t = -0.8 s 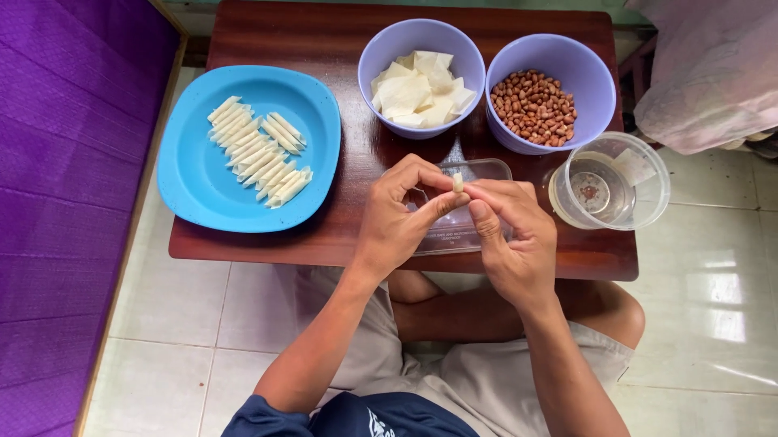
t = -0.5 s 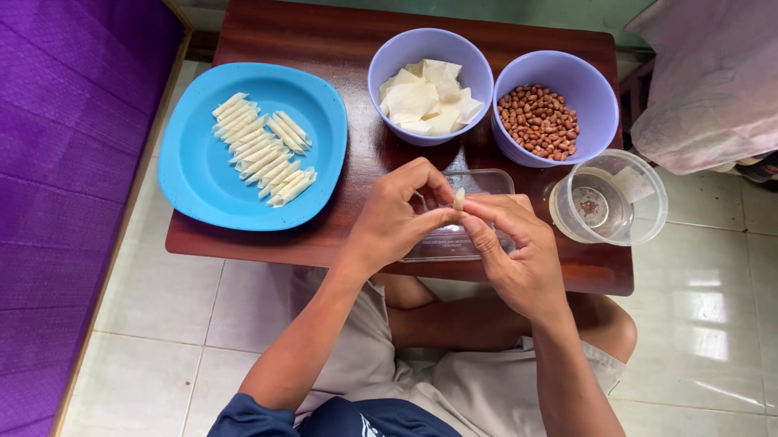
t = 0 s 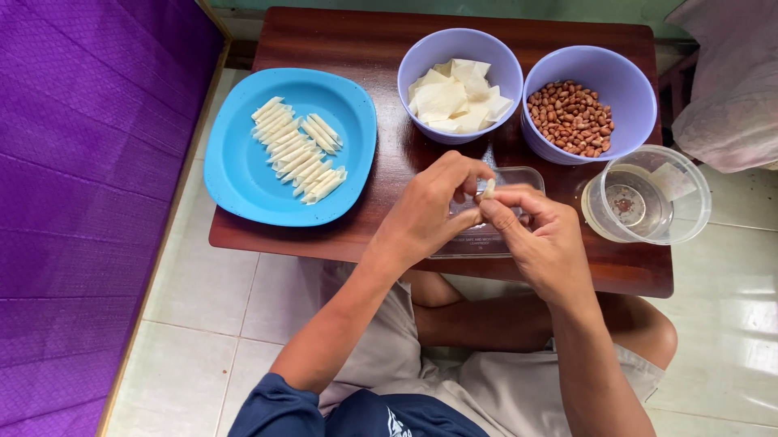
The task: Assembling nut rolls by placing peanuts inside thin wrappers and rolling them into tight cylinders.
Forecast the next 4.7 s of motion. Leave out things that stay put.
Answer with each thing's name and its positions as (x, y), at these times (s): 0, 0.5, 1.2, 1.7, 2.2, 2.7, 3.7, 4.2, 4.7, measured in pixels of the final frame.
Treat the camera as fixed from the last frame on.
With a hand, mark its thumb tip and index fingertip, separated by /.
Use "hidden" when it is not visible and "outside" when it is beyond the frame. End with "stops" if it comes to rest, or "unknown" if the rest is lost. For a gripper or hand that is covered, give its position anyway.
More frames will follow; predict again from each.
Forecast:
small white nut roll: (487, 193) (518, 178) (473, 201) (472, 197) (485, 204) (510, 211) (299, 124) (304, 126) (297, 130)
left hand: (491, 210)/(489, 179) (478, 200)/(481, 188) (470, 184)/(472, 176) (477, 207)/(475, 185) (482, 202)/(491, 181) (495, 228)/(504, 196) (215, 141)/(218, 127) (277, 122)/(285, 120) (280, 126)/(284, 121)
right hand: (485, 207)/(478, 206) (518, 178)/(505, 187) (474, 209)/(468, 203) (471, 210)/(467, 206) (474, 213)/(472, 205) (504, 218)/(498, 207) (303, 126)/(309, 126) (308, 124)/(313, 130) (300, 133)/(299, 130)

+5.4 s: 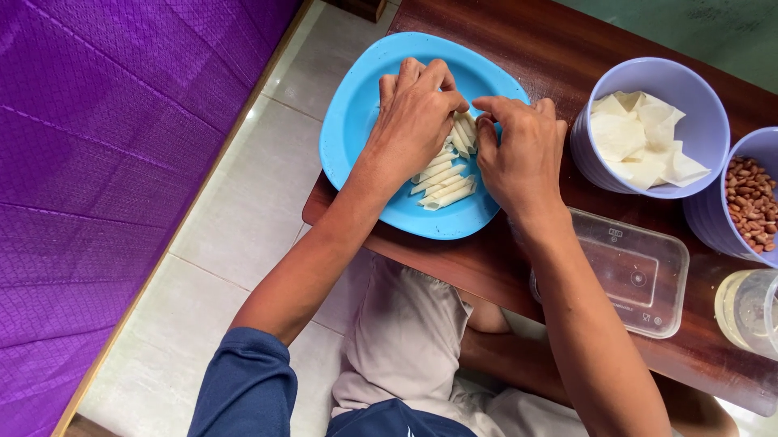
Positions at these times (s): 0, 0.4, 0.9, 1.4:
left hand: (453, 111)/(462, 108) (454, 113)/(465, 106) (551, 155)/(582, 143) (678, 285)/(696, 266)
right hand: (486, 122)/(477, 106) (492, 121)/(485, 107) (630, 188)/(629, 162) (697, 293)/(695, 276)

